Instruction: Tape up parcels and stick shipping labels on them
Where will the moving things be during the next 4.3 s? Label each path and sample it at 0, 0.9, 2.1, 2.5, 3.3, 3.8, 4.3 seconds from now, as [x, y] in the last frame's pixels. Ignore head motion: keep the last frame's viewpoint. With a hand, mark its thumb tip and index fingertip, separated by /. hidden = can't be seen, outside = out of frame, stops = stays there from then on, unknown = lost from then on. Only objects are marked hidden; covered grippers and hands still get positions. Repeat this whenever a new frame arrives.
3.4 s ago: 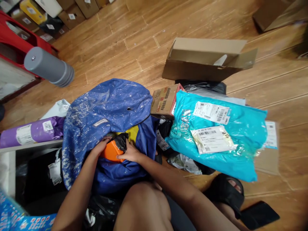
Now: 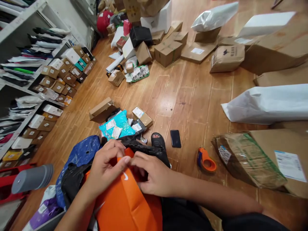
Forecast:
orange shoe box in torn black wrap: [123, 196] [111, 199] [115, 193] [110, 194] [99, 189] [103, 190] [105, 195]
white shipping label with blue stripe: hidden hidden hidden [143, 163] [148, 165] [151, 157] [152, 155]
left hand: [129, 156]/[122, 167] [82, 164]/[81, 180] [97, 152]/[96, 162] [112, 149]/[109, 144] [137, 195]/[134, 176] [150, 198]/[142, 172] [93, 160]/[81, 147]
right hand: [133, 186]/[124, 172] outside/[110, 172] [128, 187]/[127, 185] [146, 153]/[150, 149] [135, 151]/[130, 147] [136, 143]/[133, 140] [135, 138]/[139, 144]

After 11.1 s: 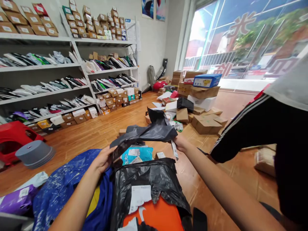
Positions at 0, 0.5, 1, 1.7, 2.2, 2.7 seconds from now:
white shipping label with blue stripe: [175, 150] [178, 152] [171, 151] [162, 151] hidden hidden
grey plastic mailer bag: [147, 133] [139, 149] [121, 152] [138, 151] [143, 158] [146, 162]
left hand: [120, 147]/[119, 150] [121, 139]/[119, 143] [120, 131]/[115, 139] [119, 151]/[122, 141] [120, 169]/[119, 158] [116, 163]/[119, 166]
right hand: [162, 130]/[163, 135] [165, 131]/[162, 130] [136, 143]/[134, 143] [142, 143]/[146, 143] [164, 150]/[165, 148] [171, 163]/[169, 164]

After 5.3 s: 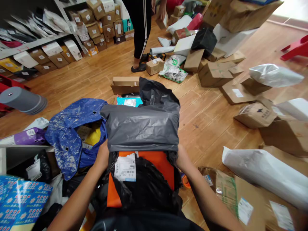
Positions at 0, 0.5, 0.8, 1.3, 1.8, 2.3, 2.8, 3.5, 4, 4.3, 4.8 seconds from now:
orange shoe box in torn black wrap: [143, 173] [138, 167] [136, 164] [137, 121] hidden hidden hidden hidden hidden hidden hidden
white shipping label with blue stripe: hidden hidden hidden hidden hidden hidden hidden hidden [193, 203] [197, 217] outside
grey plastic mailer bag: [143, 123] [142, 154] [138, 127] [135, 117] [133, 154] [133, 138] [133, 142] [132, 128] [132, 133] [135, 135] [136, 141]
left hand: [116, 142]/[117, 141] [100, 201]/[114, 190] [107, 164]/[113, 160] [92, 134]/[97, 125] [83, 194]/[88, 171] [147, 164]/[162, 148] [139, 169]/[149, 156] [114, 162]/[112, 163] [111, 174]/[110, 168] [103, 191]/[103, 197] [97, 219]/[100, 205]
right hand: [165, 144]/[161, 142] [172, 199]/[164, 200] unknown

